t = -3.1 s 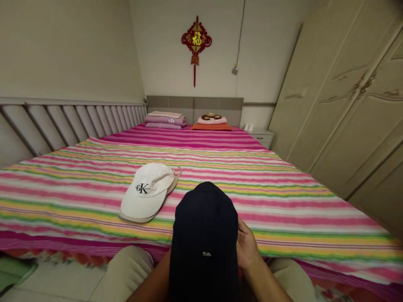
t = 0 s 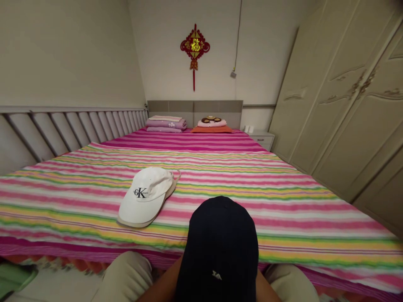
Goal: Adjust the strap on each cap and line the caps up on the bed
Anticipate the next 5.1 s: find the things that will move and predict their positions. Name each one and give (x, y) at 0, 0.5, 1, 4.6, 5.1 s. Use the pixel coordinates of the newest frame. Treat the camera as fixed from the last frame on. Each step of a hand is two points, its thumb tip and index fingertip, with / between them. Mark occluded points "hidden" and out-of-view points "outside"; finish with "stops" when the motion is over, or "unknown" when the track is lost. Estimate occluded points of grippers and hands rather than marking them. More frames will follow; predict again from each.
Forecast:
navy baseball cap: hidden (223, 250) (213, 236) (279, 199) (279, 199)
white CK baseball cap: (145, 195) (145, 195) (145, 195) (143, 194) (146, 185)

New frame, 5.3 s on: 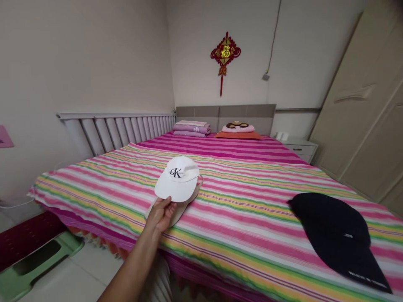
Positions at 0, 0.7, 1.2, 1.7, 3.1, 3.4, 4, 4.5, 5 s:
white CK baseball cap: (178, 179) (250, 252) (249, 268) (256, 272) outside outside outside outside outside
left hand: (173, 198)/(170, 192) (216, 269)/(220, 260) (215, 235)/(219, 233) (217, 229)/(221, 220) (227, 245)/(229, 249) (227, 246)/(228, 248) (231, 252)/(231, 252) (238, 258)/(234, 258) (240, 260)/(236, 261)

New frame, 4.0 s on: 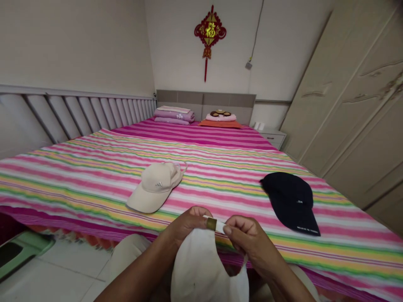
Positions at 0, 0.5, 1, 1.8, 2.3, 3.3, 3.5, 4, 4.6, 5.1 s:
white CK baseball cap: (205, 270) (206, 273) (206, 275) (206, 275) (205, 275) (205, 277) (205, 277) (206, 278) (211, 274) (219, 275)
left hand: (212, 223)/(211, 224) (217, 227)/(214, 228) (219, 229)/(216, 230) (217, 227)/(214, 223) (216, 234)/(217, 222) (213, 231)/(212, 220) (216, 235)/(216, 223) (213, 234)/(213, 224) (216, 218)/(218, 222) (220, 225)/(216, 226)

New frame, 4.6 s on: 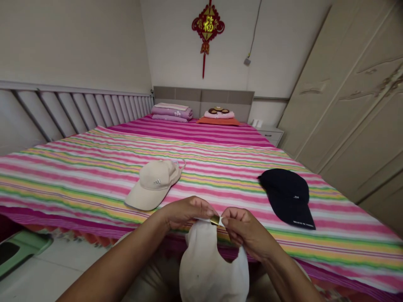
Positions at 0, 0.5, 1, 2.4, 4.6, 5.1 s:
white CK baseball cap: (210, 268) (218, 268) (217, 255) (227, 234) (243, 239) (242, 239)
left hand: (214, 214)/(217, 217) (218, 220)/(214, 222) (204, 198)/(199, 204) (200, 197)/(218, 198) (219, 215)/(237, 220) (220, 217)/(238, 223)
right hand: (220, 218)/(225, 225) (222, 219)/(228, 225) (247, 227)/(232, 225) unknown

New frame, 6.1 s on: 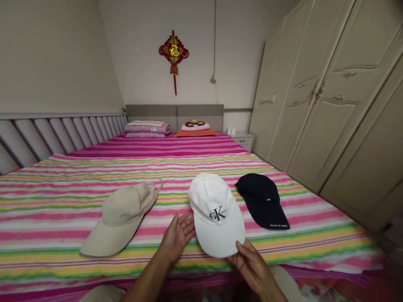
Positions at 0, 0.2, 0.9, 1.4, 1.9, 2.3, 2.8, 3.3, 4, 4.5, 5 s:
white CK baseball cap: (216, 213) (225, 192) (227, 195) (228, 199) stops
beige baseball cap: (120, 217) (120, 217) (120, 217) (120, 217) (120, 217) (120, 217) (120, 217) (120, 216) (115, 194) (177, 232) (191, 250)
left hand: (179, 213)/(190, 215) (181, 221)/(189, 225) (184, 222)/(189, 226) (185, 223)/(189, 228) (185, 224)/(189, 229) (149, 236)/(150, 237) (106, 256)/(102, 261) (100, 253)/(98, 256) (99, 228)/(94, 225) (165, 282)/(165, 258) (153, 252)/(165, 260)
right hand: (235, 241)/(233, 226) (235, 214)/(236, 206) (239, 213)/(239, 213) (238, 221)/(246, 220) (236, 232)/(241, 231) (230, 237)/(233, 239) (219, 259)/(218, 255) (219, 259)/(219, 254) (219, 260)/(219, 256) (204, 213)/(194, 211) (210, 235)/(208, 229)

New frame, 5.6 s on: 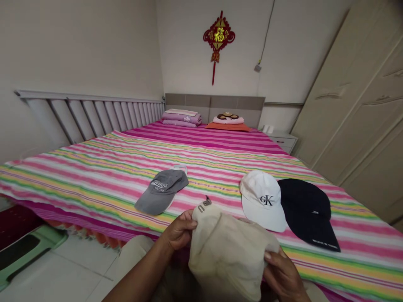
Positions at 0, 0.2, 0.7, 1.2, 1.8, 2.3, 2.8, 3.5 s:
beige baseball cap: (231, 254) (231, 262) (212, 269) (202, 276) (205, 280) (205, 285) stops
left hand: (198, 227)/(203, 222) (200, 231)/(202, 224) (207, 221)/(207, 220) (207, 229)/(209, 228) (215, 237)/(219, 226) (213, 251)/(218, 233) (215, 254)/(218, 235) (210, 244)/(214, 230)
right hand: (263, 252)/(253, 229) (268, 269)/(256, 243) (251, 281)/(245, 267) (264, 243)/(245, 232) (239, 241)/(239, 251) (238, 234)/(241, 247) (239, 237)/(241, 245) (230, 242)/(233, 253)

